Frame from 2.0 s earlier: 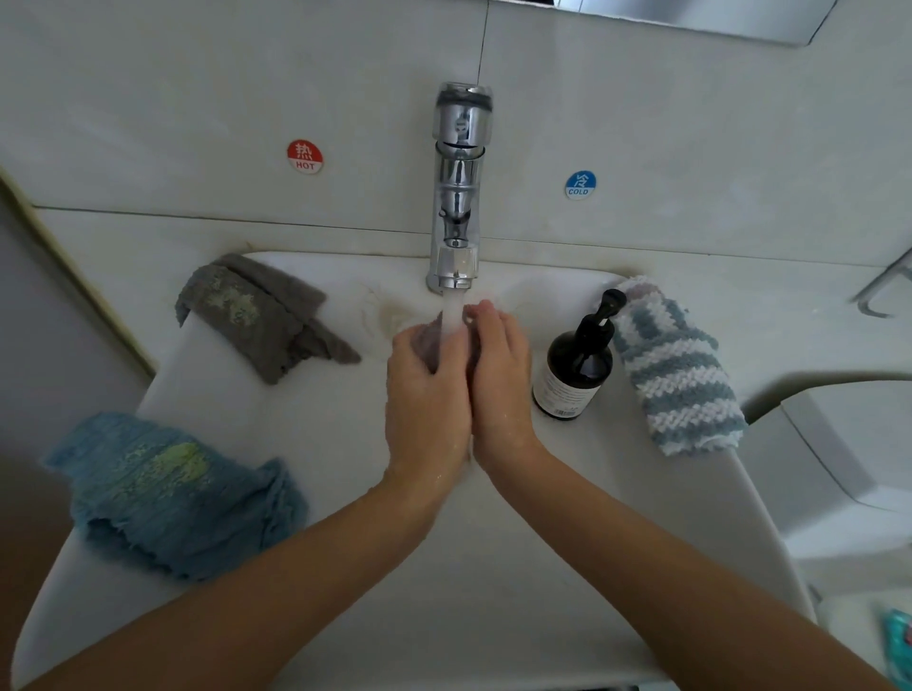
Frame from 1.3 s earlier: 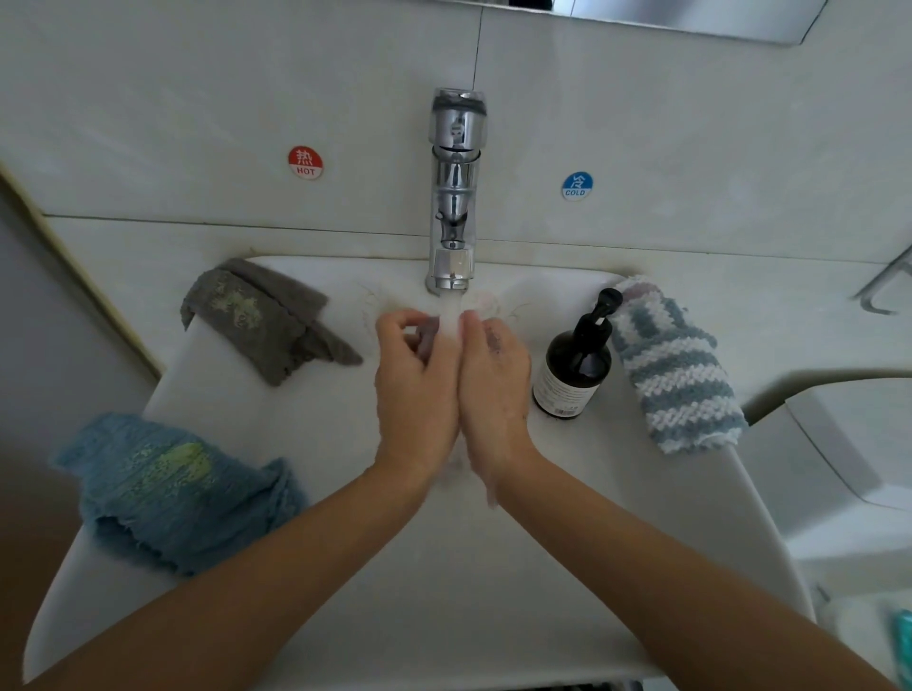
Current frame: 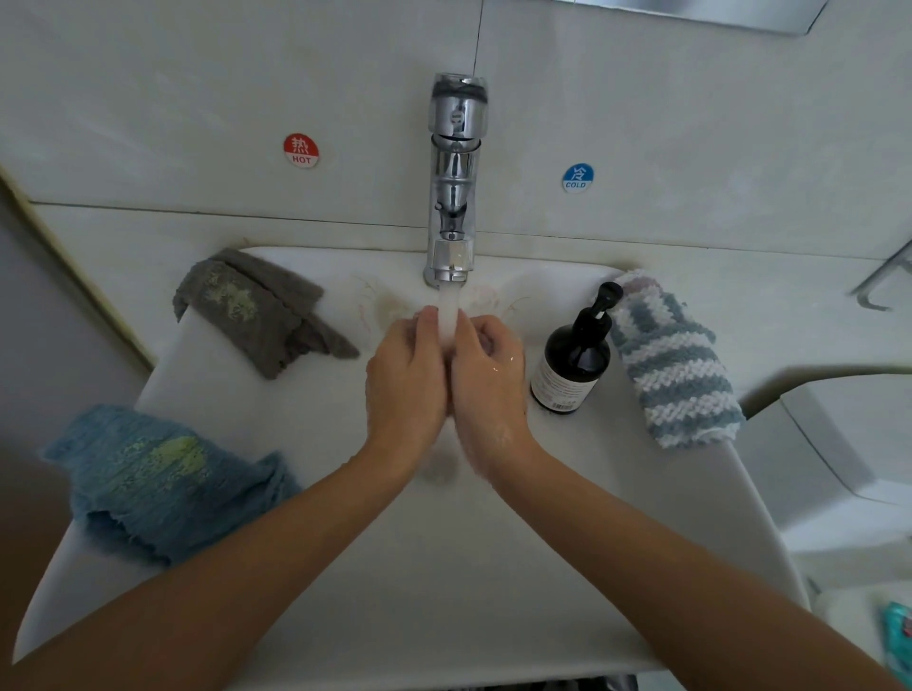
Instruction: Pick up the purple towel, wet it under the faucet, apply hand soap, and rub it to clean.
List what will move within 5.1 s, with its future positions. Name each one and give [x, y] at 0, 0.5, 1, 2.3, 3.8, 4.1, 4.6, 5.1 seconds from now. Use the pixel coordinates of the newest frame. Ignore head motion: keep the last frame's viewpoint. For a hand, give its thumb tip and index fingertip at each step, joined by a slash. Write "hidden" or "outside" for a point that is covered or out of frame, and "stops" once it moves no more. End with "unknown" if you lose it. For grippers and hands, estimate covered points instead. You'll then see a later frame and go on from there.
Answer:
purple towel: [456, 348] [457, 348] [451, 341] hidden [440, 379] [436, 373] [429, 353] [456, 365]
left hand: [424, 304]/[449, 330] [432, 311]/[460, 337] [443, 306]/[442, 325] [437, 318]/[457, 366] [423, 300]/[437, 340] [412, 293]/[438, 328] [397, 304]/[399, 292] [438, 310]/[474, 364]
right hand: [444, 308]/[433, 343] [441, 313]/[426, 359] [467, 300]/[449, 335] [454, 326]/[438, 361] [423, 174]/[464, 94] [456, 240]/[497, 176] [434, 327]/[443, 310] [449, 315]/[445, 366]

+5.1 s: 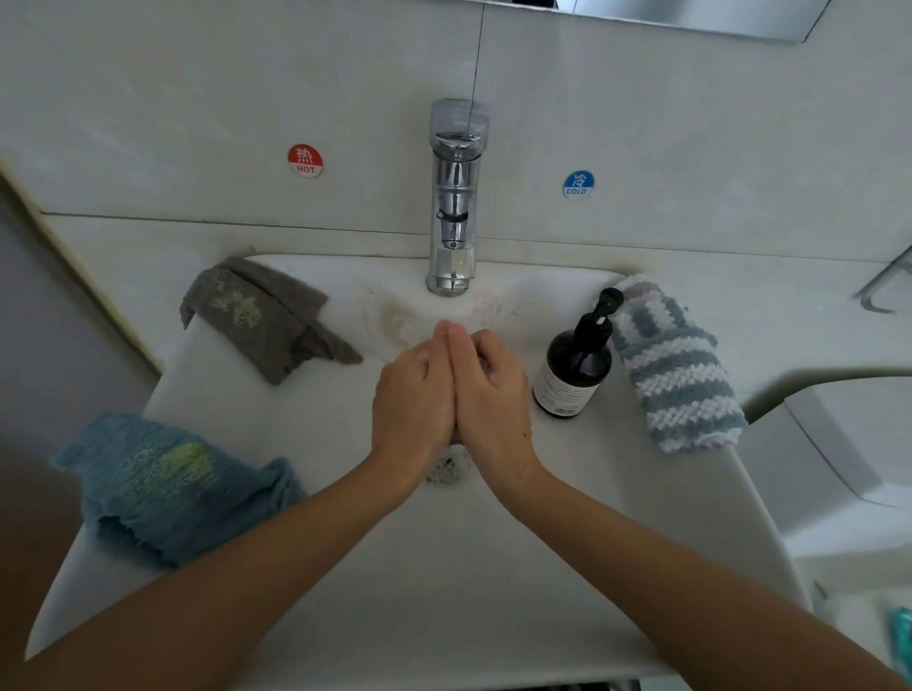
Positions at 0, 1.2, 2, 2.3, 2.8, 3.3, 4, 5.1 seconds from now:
purple towel: [457, 370] [466, 370] [460, 361] [460, 349] hidden hidden [463, 360] [482, 371]
left hand: [439, 316]/[476, 370] [451, 316]/[472, 345] [442, 310]/[452, 312] [446, 339]/[457, 306] [452, 316]/[492, 358] [465, 325]/[480, 364] [467, 326]/[442, 327] [468, 308]/[477, 292]
right hand: [451, 322]/[447, 371] [463, 303]/[455, 345] [465, 303]/[450, 323] [453, 310]/[452, 323] [471, 316]/[468, 369] [470, 332]/[458, 365] [475, 313]/[495, 353] [504, 273]/[490, 293]

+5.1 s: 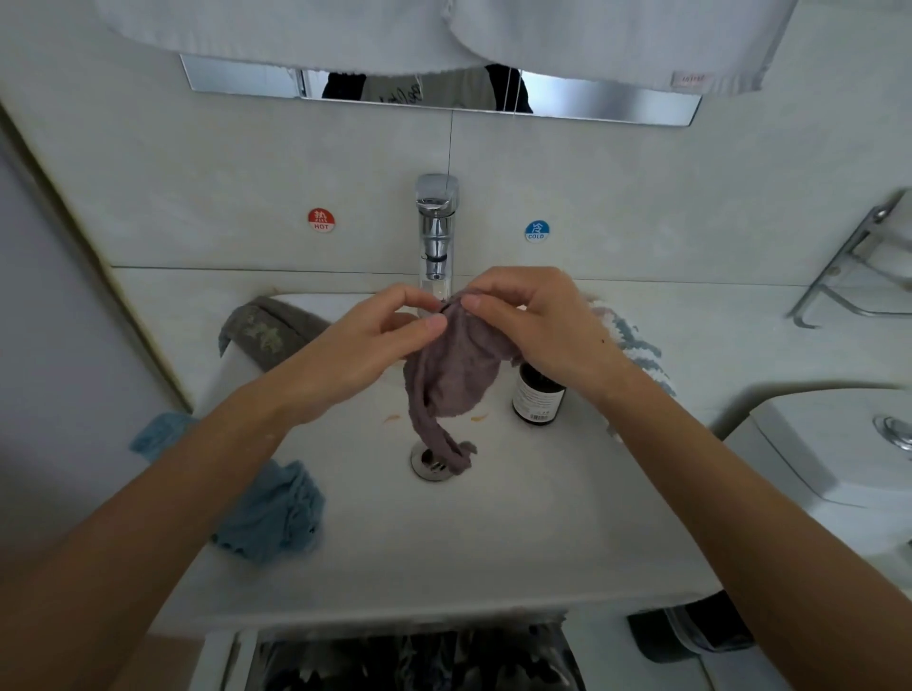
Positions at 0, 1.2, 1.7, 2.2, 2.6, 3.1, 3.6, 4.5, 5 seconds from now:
purple towel: [456, 368] [454, 338] [446, 371] [464, 378] [450, 347] [444, 377] [430, 372] [417, 376] [419, 387]
left hand: [443, 320]/[451, 310] [403, 249]/[404, 274] [411, 266]/[417, 293] [381, 359]/[373, 362] [364, 312]/[374, 310] [341, 302]/[368, 257] [339, 310]/[366, 309] [326, 291]/[333, 283] [320, 329]/[340, 274]
right hand: [469, 295]/[460, 310] [467, 284]/[520, 315] [496, 285]/[510, 306] [519, 264]/[543, 278] [538, 269]/[566, 288] [542, 292]/[536, 250] [556, 304]/[527, 295] [526, 326]/[507, 313] [522, 359]/[508, 328]

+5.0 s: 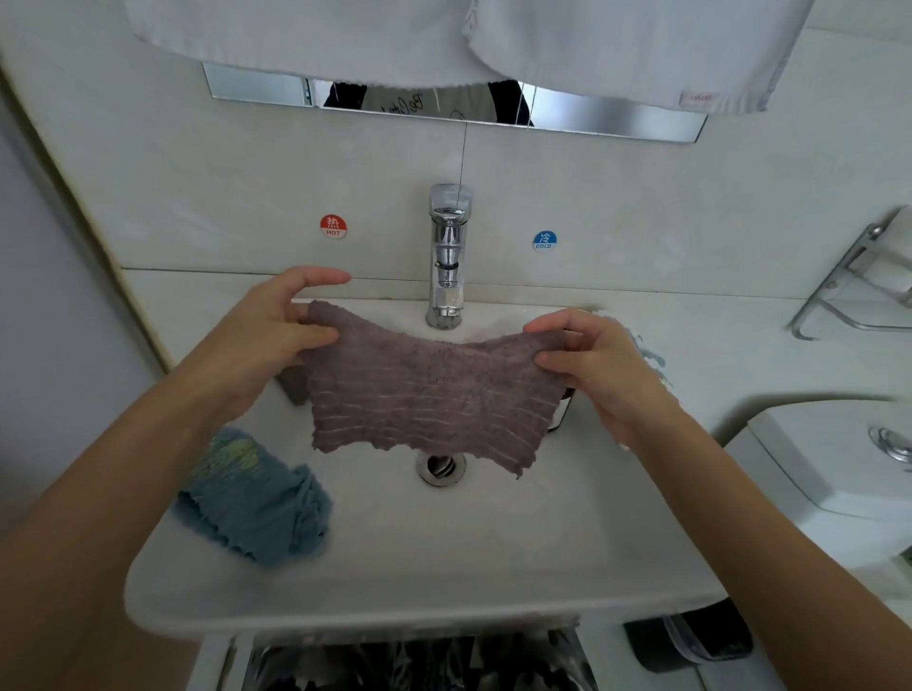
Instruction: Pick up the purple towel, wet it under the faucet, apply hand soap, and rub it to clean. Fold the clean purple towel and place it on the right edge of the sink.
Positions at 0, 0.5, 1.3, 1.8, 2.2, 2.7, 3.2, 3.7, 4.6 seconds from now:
purple towel: [433, 392] [434, 375] [439, 376] [445, 375] [459, 390] [502, 421] [537, 406] [600, 417] [676, 418]
left hand: [337, 333]/[357, 280] [334, 299]/[338, 292] [342, 338]/[350, 314] [347, 332]/[343, 340] [362, 334]/[366, 348] [473, 367]/[475, 374] [501, 406]/[554, 380] [563, 390]/[561, 369] [623, 365]/[624, 378]
right hand: [533, 366]/[520, 336] [537, 334]/[534, 319] [536, 349]/[522, 336] [547, 327]/[546, 347] [556, 320]/[545, 335] [519, 361]/[512, 371] [506, 394]/[512, 362] [631, 381]/[599, 366] [711, 370]/[693, 372]

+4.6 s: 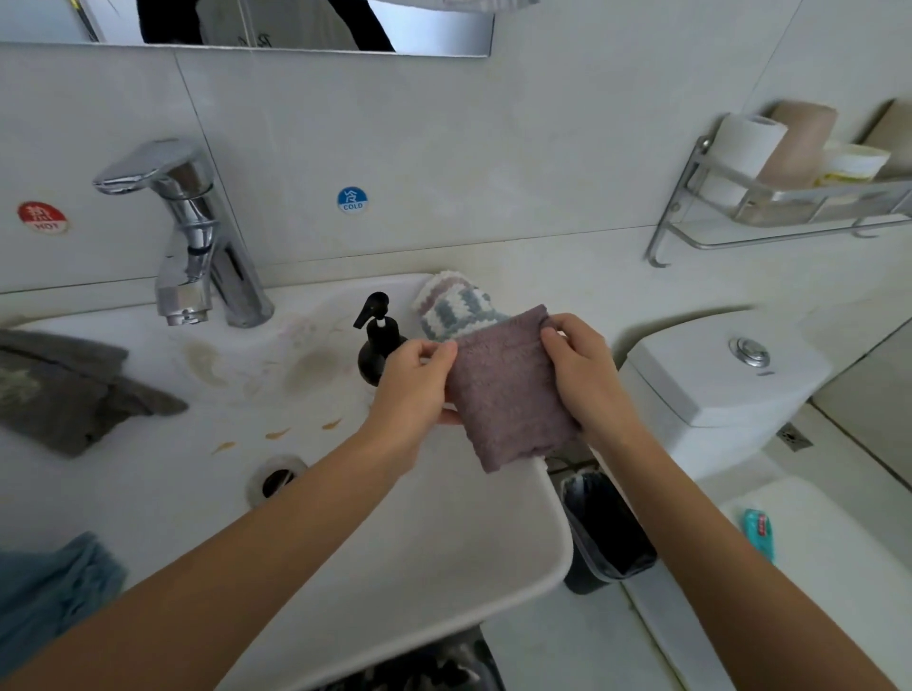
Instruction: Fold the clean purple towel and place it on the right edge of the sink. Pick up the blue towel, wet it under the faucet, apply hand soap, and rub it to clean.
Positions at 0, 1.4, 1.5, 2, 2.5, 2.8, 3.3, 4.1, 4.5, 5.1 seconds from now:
purple towel: [510, 388] [469, 407] [412, 376] stops
blue towel: [46, 598] [46, 598] [46, 598] [46, 598] [25, 599] [194, 498] [273, 425] [264, 434] stops
left hand: [448, 338]/[455, 351] [466, 439]/[445, 355] [424, 470]/[422, 389] outside [4, 549]/outside [170, 459]/[178, 446] [260, 388]/[256, 351] [252, 402]/[242, 366] [245, 397]/[234, 361] [248, 398]/[235, 360]
right hand: [545, 325]/[526, 332] [481, 385]/[486, 333] [456, 389]/[453, 350] [143, 471]/[139, 443] [171, 476]/[163, 464] [205, 473]/[186, 422] [259, 392]/[243, 386] [109, 193]/[138, 129] [111, 173]/[136, 159] [127, 149]/[138, 153]

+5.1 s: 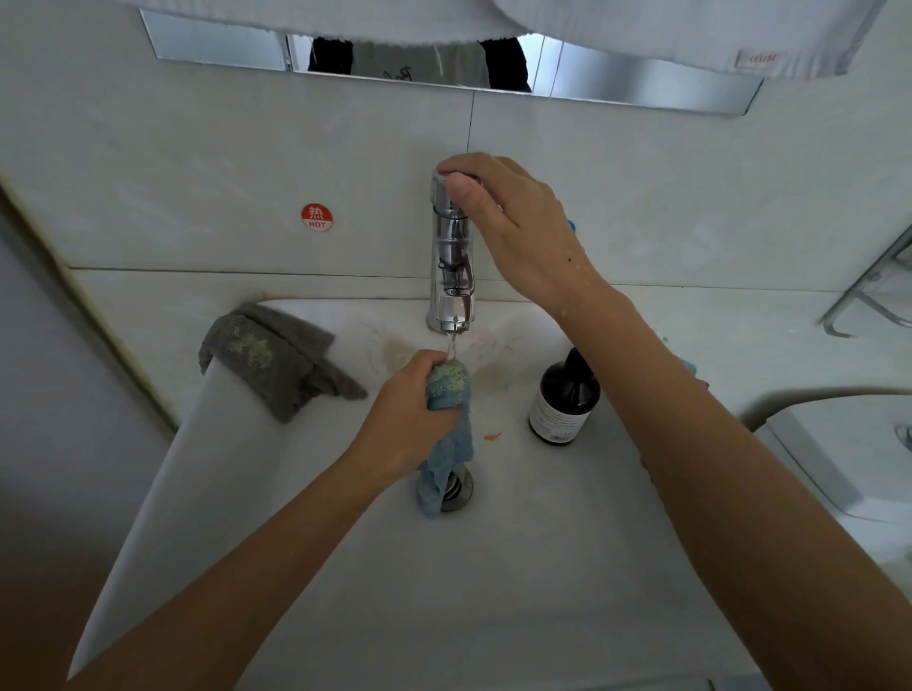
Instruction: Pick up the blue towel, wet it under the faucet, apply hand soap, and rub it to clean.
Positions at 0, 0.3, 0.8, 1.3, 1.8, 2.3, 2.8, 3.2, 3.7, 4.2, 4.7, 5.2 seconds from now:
blue towel: [446, 432] [449, 431] [483, 437] [561, 429] [558, 435] [558, 437] [517, 439] [448, 405] [458, 415] [482, 409] [480, 395] [465, 398]
left hand: [458, 401]/[456, 365] [459, 396]/[451, 357] [503, 403]/[492, 368] [584, 372]/[563, 350] [581, 386]/[563, 357] [589, 386]/[569, 356] [541, 409]/[530, 364] [445, 400]/[454, 351] [442, 395]/[416, 369] [441, 380]/[451, 370] [460, 338]/[462, 356] [437, 330]/[450, 366]
right hand: [458, 177]/[440, 177] [455, 178]/[437, 179] [437, 242]/[450, 184] [580, 379]/[582, 319] [562, 386]/[567, 324] [559, 382]/[559, 335] [564, 376]/[567, 318] [453, 435]/[454, 378] [466, 403]/[472, 414] [502, 357]/[522, 383] [495, 331]/[496, 357] [470, 363]/[483, 385]

